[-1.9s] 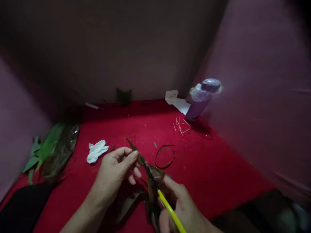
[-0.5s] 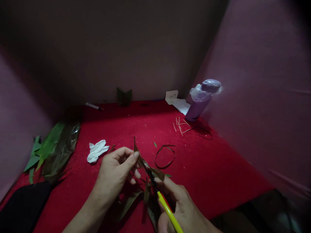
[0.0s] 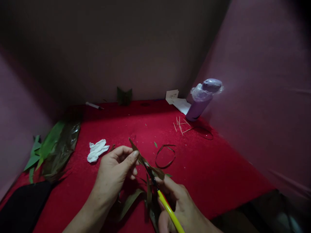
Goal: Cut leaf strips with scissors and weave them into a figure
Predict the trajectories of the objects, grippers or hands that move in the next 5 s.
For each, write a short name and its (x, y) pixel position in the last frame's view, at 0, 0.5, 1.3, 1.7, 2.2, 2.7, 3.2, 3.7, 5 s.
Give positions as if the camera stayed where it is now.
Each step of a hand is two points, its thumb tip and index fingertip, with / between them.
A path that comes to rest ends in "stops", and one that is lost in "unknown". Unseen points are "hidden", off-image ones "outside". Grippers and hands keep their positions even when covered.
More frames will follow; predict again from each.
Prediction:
left hand: (141, 152)/(137, 158) (142, 153)/(138, 159) (143, 152)/(139, 158) (141, 153)/(139, 161) (140, 153)/(142, 162) (142, 152)/(141, 162) (144, 154)/(143, 165) (144, 154)/(143, 165) (149, 158)/(147, 170)
right hand: (148, 225)/(144, 182) (152, 226)/(147, 186) (152, 214)/(147, 187) (151, 220)/(145, 179) (153, 216)/(148, 178) (153, 216)/(149, 176) (152, 217)/(149, 178) (152, 214)/(149, 179) unknown

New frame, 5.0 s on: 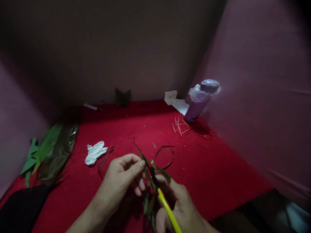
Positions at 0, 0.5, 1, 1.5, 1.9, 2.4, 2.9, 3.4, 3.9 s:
yellow-handled scissors: hidden (161, 196) (163, 196) (178, 145) (177, 134) (192, 178) (201, 157) (159, 142) (164, 141)
long split olive leaf: (148, 192) (149, 192) (149, 194) (149, 196) (146, 197) (148, 200) (147, 203) (149, 204) (147, 198)
narrow olive leaf strip: hidden (162, 171) (163, 171) (192, 138) (180, 124) (172, 133) stops
thin looped leaf strip: (164, 157) (164, 157) (164, 157) (164, 157) (164, 157) (164, 157) (192, 137) (195, 148) (195, 148)
left hand: (147, 161)/(145, 172) (147, 161)/(144, 172) (148, 162)/(146, 174) (140, 154)/(139, 164) (133, 150)/(133, 158) (135, 152)/(134, 161) (131, 147)/(130, 155) (119, 129)/(119, 129) (125, 167)/(127, 148)

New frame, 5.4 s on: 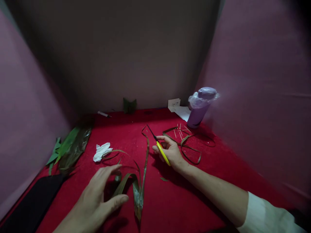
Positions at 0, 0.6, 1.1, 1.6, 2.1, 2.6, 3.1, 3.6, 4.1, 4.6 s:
yellow-handled scissors: (159, 146) (158, 149) (157, 150) (158, 151) (160, 148) (157, 151) (156, 157) stops
long split olive leaf: (137, 190) (137, 190) (131, 158) (125, 128) (120, 102) (141, 151) stops
right hand: (153, 147)/(156, 139) (151, 152)/(154, 143) (151, 153)/(153, 144) (151, 153)/(153, 144) (153, 149)/(156, 140) (151, 153)/(153, 144) (148, 160)/(151, 149) (147, 163)/(150, 151) stops

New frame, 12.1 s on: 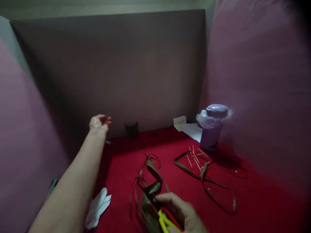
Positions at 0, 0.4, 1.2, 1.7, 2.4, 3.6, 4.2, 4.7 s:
yellow-handled scissors: (163, 216) (166, 230) (168, 232) outside (167, 232) (168, 232) (167, 230) (167, 232)
long split olive leaf: (149, 204) (149, 216) (151, 222) (150, 224) (150, 223) (151, 222) (149, 220) (150, 223)
crumpled white tissue: (98, 208) (98, 208) (99, 210) (107, 192) (111, 225) (92, 198) stops
left hand: (103, 114)/(103, 115) (41, 96)/(51, 97) (98, 222)/(96, 227) (106, 204)/(107, 210) outside (100, 216)/(101, 223) (97, 211)/(98, 218) (94, 211)/(93, 219)
right hand: outside/(155, 207) outside/(157, 210) stops

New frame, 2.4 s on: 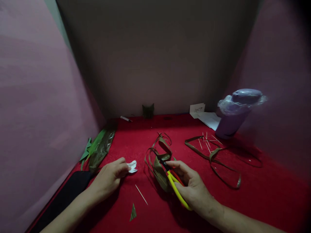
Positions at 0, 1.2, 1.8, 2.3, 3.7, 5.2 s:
crumpled white tissue: (131, 167) (120, 145) stops
left hand: (126, 171)/(128, 177) (123, 162)/(123, 166) (121, 159)/(121, 163) (119, 157)/(118, 162) (120, 158)/(120, 162) (127, 151)/(126, 152)

